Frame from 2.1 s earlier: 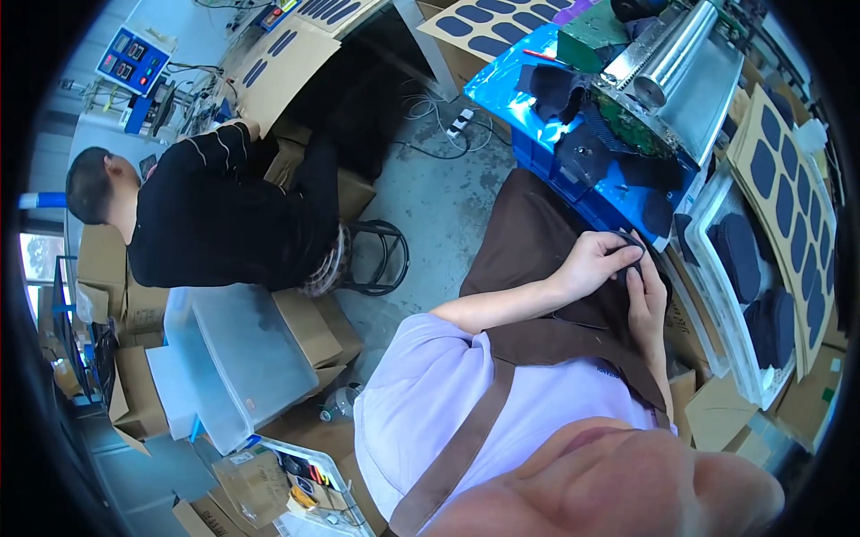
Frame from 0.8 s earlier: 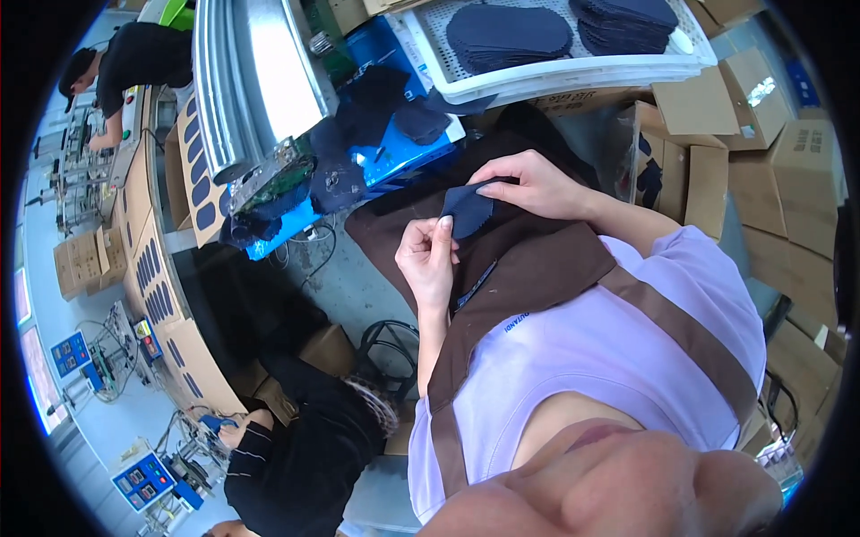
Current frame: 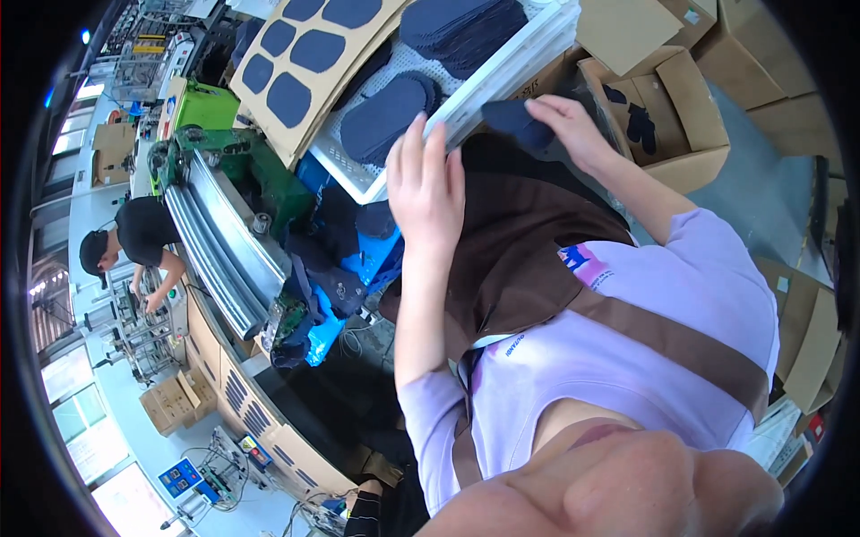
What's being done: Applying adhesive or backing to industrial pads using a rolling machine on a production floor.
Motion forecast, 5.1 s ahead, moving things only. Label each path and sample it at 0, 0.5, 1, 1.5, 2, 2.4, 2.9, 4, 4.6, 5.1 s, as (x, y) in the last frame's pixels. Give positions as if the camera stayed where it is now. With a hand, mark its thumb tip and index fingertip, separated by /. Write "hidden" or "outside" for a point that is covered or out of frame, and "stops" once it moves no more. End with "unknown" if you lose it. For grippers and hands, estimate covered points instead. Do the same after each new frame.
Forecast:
dark navy oval fabric pad: (519, 125) (544, 85) (537, 86) (521, 82) (507, 94) (513, 93) hidden (515, 85) stops
cardboard sheet with rows of navy pads: (312, 51) (312, 51) (312, 51) (312, 51) (312, 51) (312, 51) (312, 51) (341, 7) (354, 4) (340, 3)
left hand: (453, 158)/(443, 131) (459, 96)/(460, 78) (455, 92)/(455, 71) (456, 88)/(455, 68) (464, 93)/(463, 77) (470, 96)/(470, 79) (501, 177)/(505, 153) (320, 109)/(288, 123) (318, 128)/(289, 138) (303, 144)/(280, 144)
right hand: (529, 107)/(520, 114) (561, 83)/(549, 79) (554, 81)/(542, 73) (528, 74)/(525, 58) (509, 87)/(514, 74) (527, 100)/(529, 89) (454, 84)/(431, 78) outside outside outside

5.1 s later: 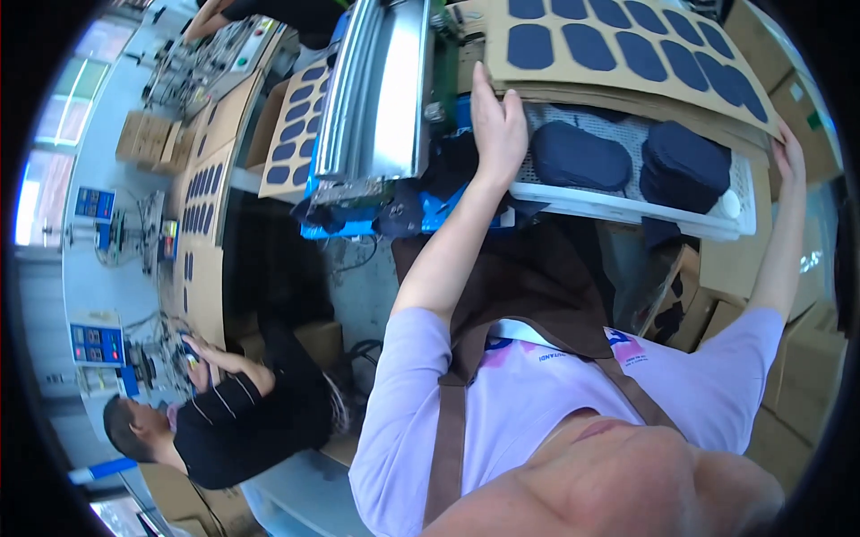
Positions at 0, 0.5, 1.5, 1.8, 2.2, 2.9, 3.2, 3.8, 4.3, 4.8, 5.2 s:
cardboard sheet with rows of navy pads: (634, 51) (599, 54) (276, 339) (306, 484) outside (330, 528) outside outside stops
left hand: (511, 97)/(491, 72) (516, 78)/(524, 74) (276, 500)/(257, 483) outside outside outside (375, 508)/(361, 506) outside outside outside outside
right hand: (740, 122)/(738, 115) (619, 106)/(617, 91) (435, 256)/(414, 226) (385, 297)/(361, 266) (325, 425)/(307, 410) (338, 467)/(325, 459) (347, 487)/(337, 484) (356, 467)/(346, 459) (363, 446)/(354, 440) (372, 424)/(364, 419) (375, 415)/(368, 409)

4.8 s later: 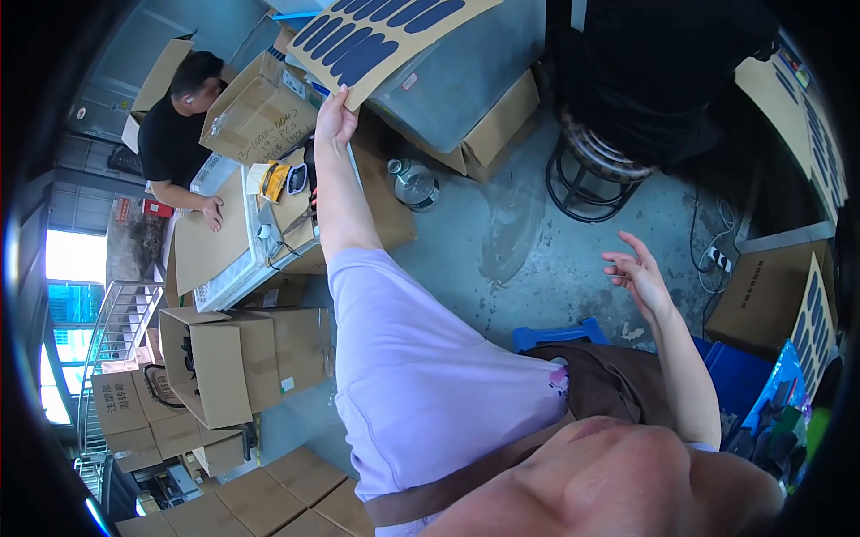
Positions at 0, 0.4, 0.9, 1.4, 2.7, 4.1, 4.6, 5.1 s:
cardboard sheet with rows of navy pads: (380, 27) (376, 33) (412, 14) stops
left hand: (340, 91)/(348, 84) (324, 107)/(330, 102) (526, 111)/(532, 122) (694, 460)/(682, 460) (681, 493)/(676, 491) unknown
right hand: (620, 261)/(619, 235) (626, 270)/(625, 246) (622, 333)/(621, 313) outside outside unknown

